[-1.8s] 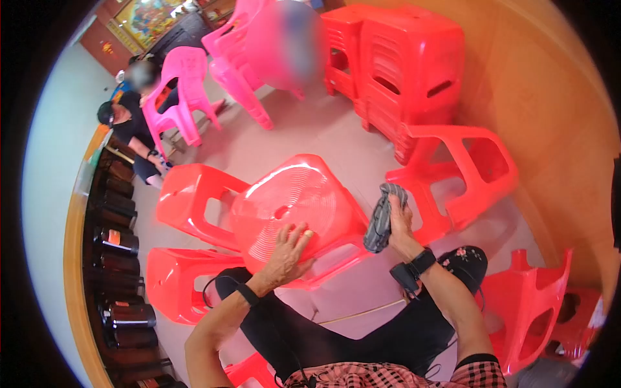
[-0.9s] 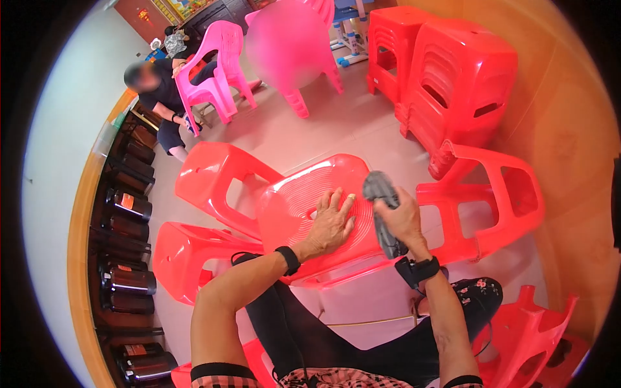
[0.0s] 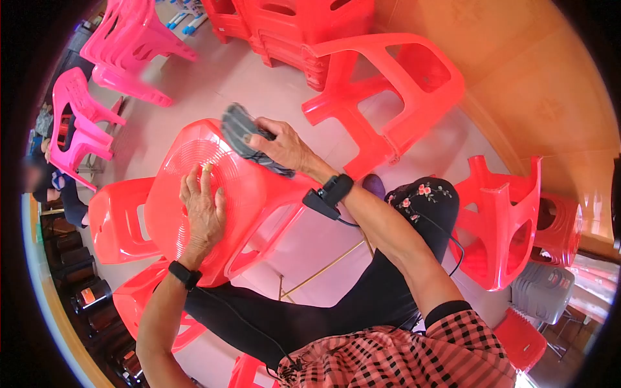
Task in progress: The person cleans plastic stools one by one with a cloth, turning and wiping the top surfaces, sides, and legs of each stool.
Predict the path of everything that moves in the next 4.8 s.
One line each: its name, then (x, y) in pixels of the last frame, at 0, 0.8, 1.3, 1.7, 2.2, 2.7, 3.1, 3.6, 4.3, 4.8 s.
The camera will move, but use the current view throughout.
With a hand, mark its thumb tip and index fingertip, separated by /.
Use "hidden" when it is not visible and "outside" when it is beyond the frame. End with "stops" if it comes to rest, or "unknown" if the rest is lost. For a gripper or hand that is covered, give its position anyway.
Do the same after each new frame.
gray striped cloth: (244, 136) (308, 161) (326, 180) (315, 207) (309, 212) (316, 167) (257, 130) (311, 170) (316, 174) (301, 172)
red plastic stool: hidden (242, 167) (239, 167) (237, 174) (228, 186) (234, 173) (234, 174) (234, 174) (235, 169) (217, 191)
right hand: (249, 136)/(248, 132) (307, 151)/(311, 154) (326, 174)/(335, 178) (322, 186)/(326, 198) (309, 184)/(299, 194) (316, 146)/(313, 155) (258, 139)/(264, 132) (308, 169)/(307, 170) (311, 171)/(317, 169) (275, 157)/(277, 164)

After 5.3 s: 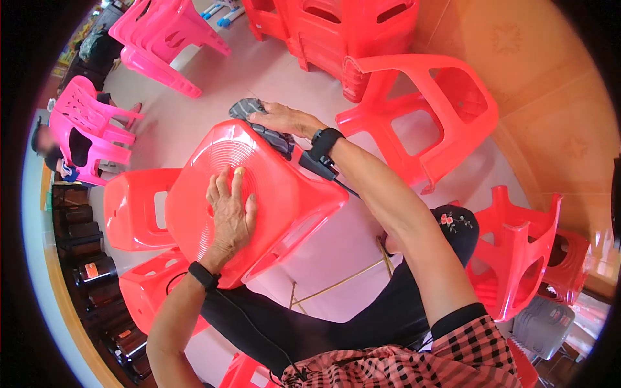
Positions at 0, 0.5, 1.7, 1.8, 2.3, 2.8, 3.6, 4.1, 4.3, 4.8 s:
gray striped cloth: (260, 123) (331, 190) (331, 208) (330, 220) (339, 210) (280, 121) (333, 172) (332, 257) (328, 247) (334, 139)
red plastic stool: (247, 202) (252, 206) (247, 187) (248, 190) (263, 206) (262, 206) (272, 192) (280, 192) (276, 185) (280, 178)
left hand: (251, 196)/(240, 167) (250, 192)/(239, 164) (175, 207)/(174, 203) (176, 205)/(171, 198) (261, 204)/(248, 172) (266, 207)/(256, 174) (268, 206)/(256, 175) (264, 201)/(255, 169) (264, 204)/(253, 173) (266, 207)/(250, 175)
right hand: (250, 117)/(247, 111) (322, 185)/(326, 174) (310, 195)/(317, 199) (308, 212)/(316, 212) (318, 190)/(318, 197) (284, 127)/(287, 112) (327, 164)/(341, 161) (336, 232)/(344, 233) (334, 221)/(338, 228) (333, 129)/(336, 129)

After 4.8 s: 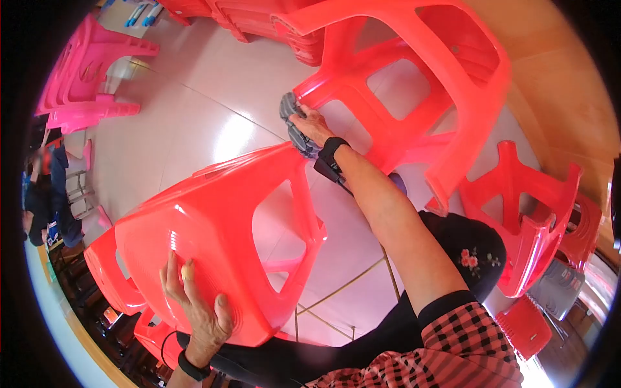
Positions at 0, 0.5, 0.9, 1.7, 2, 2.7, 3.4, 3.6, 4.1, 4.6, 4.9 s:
gray striped cloth: (296, 124) (287, 141) (257, 158) (178, 265) (208, 299) (275, 170) (321, 184) (316, 161) (301, 172) (274, 259) (318, 298)
red plastic stool: (223, 242) (211, 241) (207, 276) (203, 297) (199, 291) (212, 273) (225, 246) (223, 244) (207, 270) (198, 282) (189, 290)
left hand: (219, 291)/(185, 257) (224, 294)/(189, 263) (223, 287)/(191, 258) (216, 282)/(174, 260) (201, 280)/(171, 258) (206, 279)/(180, 251) (200, 274)/(173, 245) (202, 275)/(175, 245) (202, 276)/(176, 246) (201, 262)/(172, 241) (202, 262)/(171, 242)
right hand: (291, 113)/(297, 109) (275, 131)/(284, 129) (229, 139)/(237, 150) (206, 285)/(199, 266) (236, 317)/(231, 301) (277, 151)/(289, 152) (308, 155)/(319, 151) (313, 141)/(322, 141) (285, 150)/(296, 149) (255, 253)/(265, 232) (297, 292)/(306, 283)

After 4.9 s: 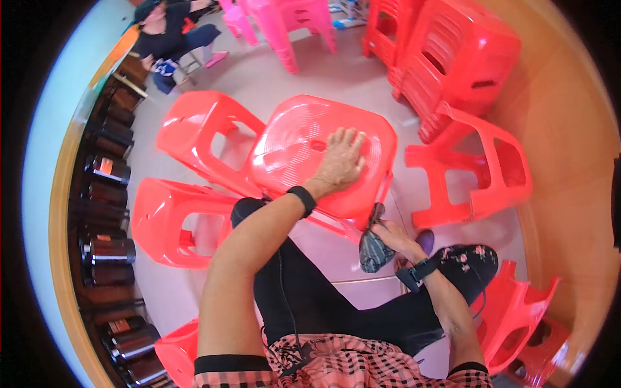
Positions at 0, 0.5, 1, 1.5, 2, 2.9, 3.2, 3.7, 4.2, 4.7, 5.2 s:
gray striped cloth: (374, 244) (384, 216) (388, 211) (395, 204) (395, 205) (389, 209) (387, 210) (384, 212) (392, 204) (393, 209) (411, 179)
red plastic stool: (322, 163) (333, 149) (325, 149) (325, 145) (334, 119) (342, 97) (341, 92) (339, 86) (334, 83) (326, 81) (326, 81)
red plastic stool: (471, 170) (471, 170) (471, 170) (471, 170) (471, 170) (471, 170) (471, 170) (471, 170) (471, 170) (471, 170) (489, 175)
left hand: (360, 154)/(361, 130) (370, 139)/(370, 117) (375, 152)/(376, 128) (346, 204)/(362, 172) (364, 147)/(376, 121) (369, 94)/(378, 73) (371, 88)/(380, 68) (368, 79)/(376, 59) (362, 76)/(366, 53) (465, 159)/(459, 140) (493, 208)/(487, 184)
right hand: (371, 226)/(370, 232) (391, 198)/(389, 198) (396, 195)/(394, 196) (406, 191)/(400, 191) (408, 188)/(399, 192) (398, 197)/(391, 202) (395, 200)/(388, 204) (392, 204)/(385, 206) (406, 196)/(397, 196) (404, 196)/(396, 196) (408, 198)/(402, 197)

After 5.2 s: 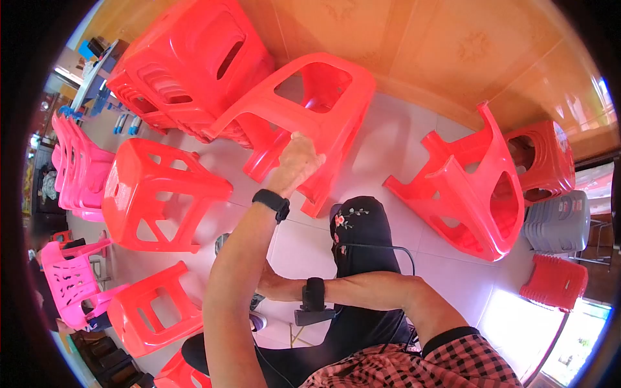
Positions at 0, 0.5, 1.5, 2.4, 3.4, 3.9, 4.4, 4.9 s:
gray striped cloth: (222, 244) (247, 290) (239, 269) (240, 241) (203, 173) (242, 244) (246, 138) (181, 202)
red plastic stool: (306, 121) (291, 139) (268, 182) (275, 182) (267, 200) (270, 193) (272, 202) (270, 209)
left hand: (325, 155)/(299, 142) (261, 178)/(256, 178) (197, 251)/(216, 249) (211, 263)/(236, 260) (242, 277)/(248, 268) (244, 276)/(248, 266) (248, 280)/(251, 267) (253, 280)/(257, 269)
right hand: (233, 263)/(235, 261) (231, 270)/(237, 267) (231, 251)/(233, 247) (241, 259)/(245, 245) (199, 182)/(205, 165) (245, 263)/(249, 248) (234, 121)/(251, 118) (164, 205)/(174, 188)

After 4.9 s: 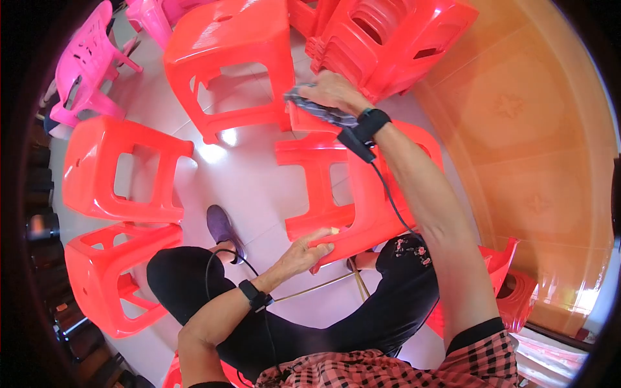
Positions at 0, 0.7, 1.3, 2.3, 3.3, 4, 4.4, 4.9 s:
gray striped cloth: (315, 107) (352, 188) (336, 266) (386, 203) (329, 247) (322, 245) (309, 263) (328, 163)
red plastic stool: (354, 184) (368, 179) (375, 183) (371, 204) (351, 186) (346, 176) (349, 176) (374, 189)
left hand: (331, 242)/(336, 233) (327, 213)/(336, 217) (316, 204)/(334, 209) (270, 178)/(285, 169) (263, 120)/(265, 116) (258, 99)/(261, 98) (255, 107)/(262, 107) (258, 158)/(269, 150)
right hand: (301, 90)/(317, 87) (359, 182)/(370, 172) (338, 259)/(338, 252) (398, 195)/(402, 192) (336, 254)/(337, 240) (319, 262)/(325, 253) (311, 264)/(314, 253) (287, 189)/(301, 167)

